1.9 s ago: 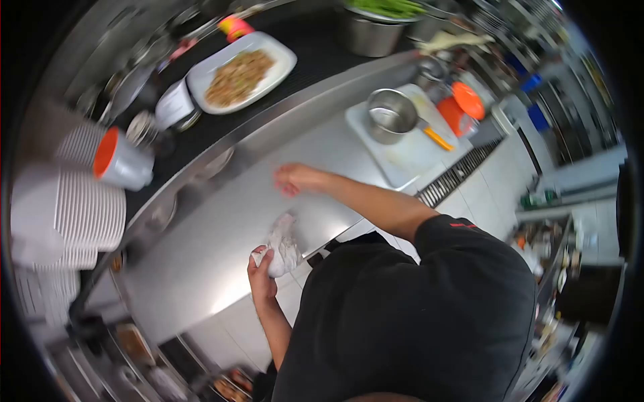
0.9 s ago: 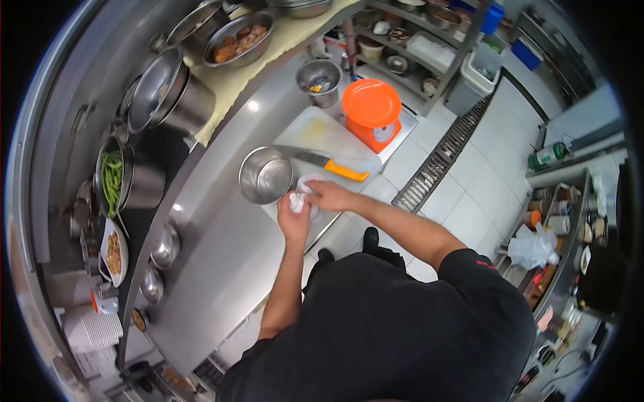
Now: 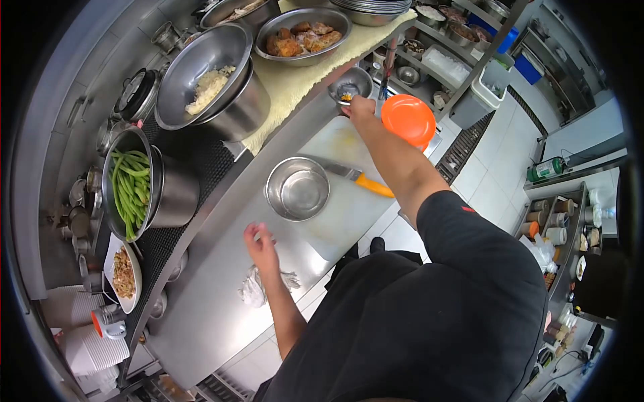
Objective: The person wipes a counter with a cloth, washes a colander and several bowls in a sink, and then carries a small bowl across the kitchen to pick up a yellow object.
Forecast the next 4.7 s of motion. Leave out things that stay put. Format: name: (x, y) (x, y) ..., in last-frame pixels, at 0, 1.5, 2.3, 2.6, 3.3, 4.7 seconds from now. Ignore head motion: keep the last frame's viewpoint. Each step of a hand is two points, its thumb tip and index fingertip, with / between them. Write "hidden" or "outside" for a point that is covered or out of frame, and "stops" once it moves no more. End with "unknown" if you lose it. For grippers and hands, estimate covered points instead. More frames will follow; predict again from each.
wide steel pot: (298, 189) (520, 138) (564, 128) (567, 115) (569, 94) (574, 75)
small steel colander: (350, 86) (546, 138) (582, 145) (583, 119) (579, 99) (589, 97)
left hand: (262, 228)/(253, 227) (523, 126)/(524, 123) (564, 119)/(565, 116) (568, 108)/(568, 106) (570, 91)/(571, 90) (573, 70)/(573, 68)
right hand: (354, 99)/(359, 99) (550, 145)/(545, 141) (583, 153)/(580, 153) (584, 124)/(582, 125) (579, 101)/(578, 101) (589, 100)/(589, 101)

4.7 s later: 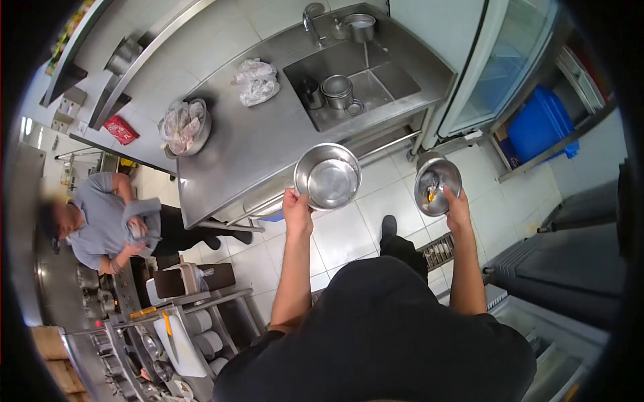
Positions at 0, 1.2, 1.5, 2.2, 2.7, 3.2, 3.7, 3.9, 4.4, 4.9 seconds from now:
wide steel pot: (328, 177) (290, 72) (288, 72) (291, 66) (273, 122) (276, 120) (276, 120) (276, 120) (275, 118) (274, 66)
small steel colander: (438, 187) (362, 50) (372, 58) (379, 82) (373, 108) (369, 104) stops
small deep steel bowl: (430, 161) (352, 58) (363, 68) hidden hidden hidden hidden hidden hidden hidden
plastic bag of pinkish meat: (255, 71) (255, 71) (255, 71) (255, 71) (255, 71) (254, 73) (228, 87) (224, 91) stops
whitish plastic bag of meat: (260, 92) (260, 92) (260, 92) (260, 92) (260, 92) (257, 89) (242, 104) (235, 109) (228, 115) (228, 115)
left hand: (307, 195)/(300, 194) (274, 77)/(272, 77) (273, 77)/(272, 77) (281, 72)/(280, 72) (262, 126)/(260, 127) (256, 87)/(236, 82) (246, 102)/(226, 97) (239, 108)/(219, 102) (235, 134)/(229, 139) (272, 123)/(262, 123)
right hand: (444, 185)/(445, 178) (370, 55)/(372, 58) (379, 62)/(382, 66) (390, 84)/(394, 87) (379, 106)/(386, 108) (258, 61)/(268, 68) (225, 83)/(239, 85) (220, 89)/(234, 90) (264, 101)/(266, 99) (283, 60)/(284, 60)

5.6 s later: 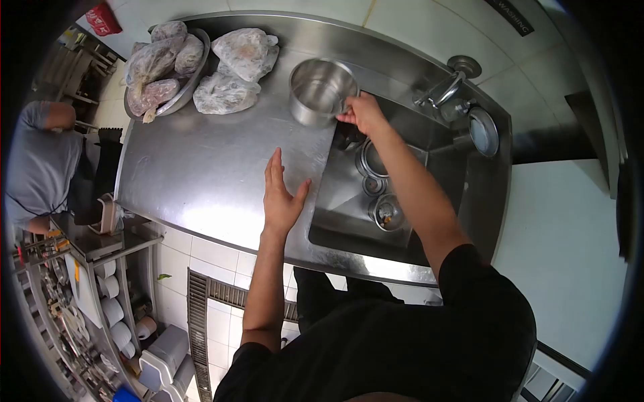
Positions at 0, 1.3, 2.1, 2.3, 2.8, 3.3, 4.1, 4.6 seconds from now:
wide steel pot: (322, 91) (332, 66) stops
small steel colander: (388, 212) (393, 211) (389, 162) stops
small deep steel bowl: hidden hidden (378, 213) (386, 189) (424, 135) (405, 119) (406, 147) (402, 127)
left hand: (307, 182)/(277, 150) (386, 209)/(380, 205) (376, 210)/(369, 199) (384, 194)/(377, 185) (420, 128)/(411, 120) (389, 119)/(387, 97) (410, 125)/(408, 102) (392, 115)/(390, 109)
right hand: (344, 101)/(343, 98) (406, 177)/(412, 171) (389, 210)/(391, 203) (396, 191)/(394, 187) (433, 126)/(438, 117) (405, 128)/(397, 131) (417, 130)/(414, 118) (396, 127)/(400, 115)

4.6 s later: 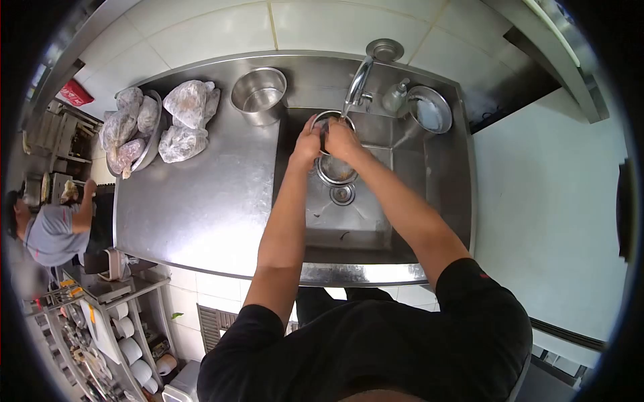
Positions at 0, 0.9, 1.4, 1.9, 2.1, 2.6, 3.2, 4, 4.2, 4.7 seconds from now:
small deep steel bowl: (332, 132) (336, 138) (334, 124) (330, 127) (328, 130) (335, 133) (338, 130) (344, 154) (333, 144) (335, 141)
left hand: (317, 124)/(317, 118) (326, 118)/(323, 120) (307, 108)/(322, 104) (311, 117)/(316, 121) (305, 123)/(316, 124) (320, 127)/(321, 120) (325, 118)/(331, 123) (329, 153)/(341, 151) (323, 145)/(321, 141) (323, 142)/(315, 135)
right hand: (325, 133)/(328, 120) (320, 141)/(316, 144) (356, 111)/(346, 113) (315, 130)/(322, 130) (323, 159)/(322, 147) (329, 159)/(319, 141) (337, 158)/(334, 151) (369, 113)/(379, 102) (364, 110)/(375, 101) (366, 113)/(368, 104)

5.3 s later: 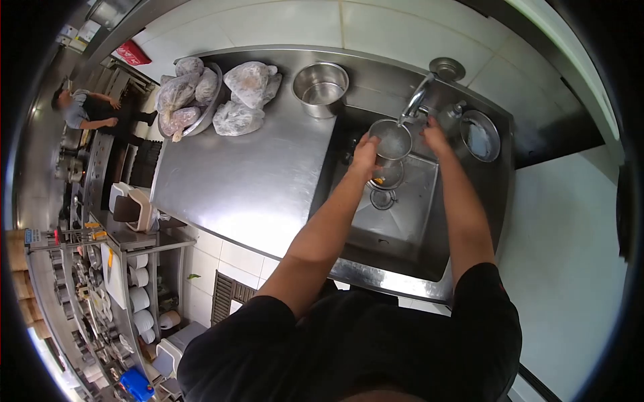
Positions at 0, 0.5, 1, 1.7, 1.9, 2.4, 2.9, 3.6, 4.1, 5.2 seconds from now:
small deep steel bowl: (389, 141) (392, 144) (392, 146) (385, 156) (360, 185) (277, 254) (204, 336) (177, 374) (170, 394) outside
left hand: (379, 140)/(375, 135) (381, 143)/(380, 141) (380, 145)/(375, 140) (373, 157)/(370, 148) (346, 187)/(345, 174) (262, 264)/(263, 250) (200, 342)/(197, 329) (177, 382)/(179, 375) (171, 401)/(173, 395) outside
right hand: (423, 126)/(428, 115) (424, 123)/(425, 115) (424, 119)/(424, 115) (428, 114)/(426, 115) (428, 114)/(426, 115) (435, 123)/(431, 122) (232, 286)/(231, 281) (171, 374)/(171, 380) (150, 390)/(150, 393) outside

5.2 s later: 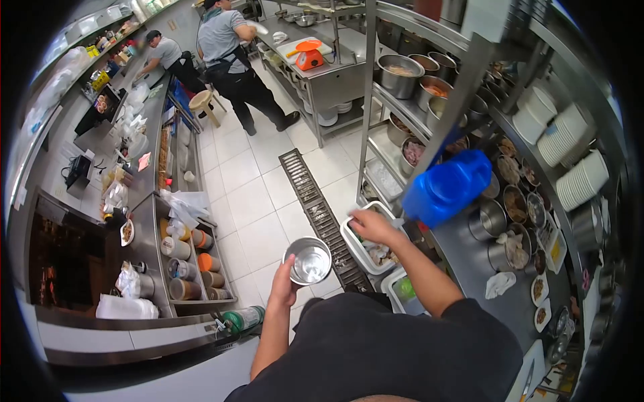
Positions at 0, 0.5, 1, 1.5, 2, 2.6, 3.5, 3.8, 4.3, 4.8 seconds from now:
small deep steel bowl: (307, 261) (295, 185) (326, 168) (372, 223) (432, 320) (484, 370) (517, 370) (509, 371) (480, 369) (449, 348)
long thin metal tongs: hidden hidden hidden hidden hidden hidden hidden hidden (551, 378) (479, 377)
left hand: (291, 256)/(302, 253) (284, 175)/(291, 176) (320, 155)/(326, 161) (374, 207)/(375, 214) (440, 311)/(435, 310) (496, 360)/(490, 357) (522, 363)/(518, 362) (513, 367)/(509, 362) (479, 363)/(477, 359) (442, 343)/(442, 335)
right hand: (353, 226)/(351, 217) (320, 185)/(321, 182) (349, 204)/(352, 201) (388, 268)/(393, 264) (443, 353)/(448, 348) (513, 391)/(517, 388) (572, 367)/(574, 368) (571, 370)/(573, 372) (551, 390)/(554, 388) (489, 382)/(496, 376)

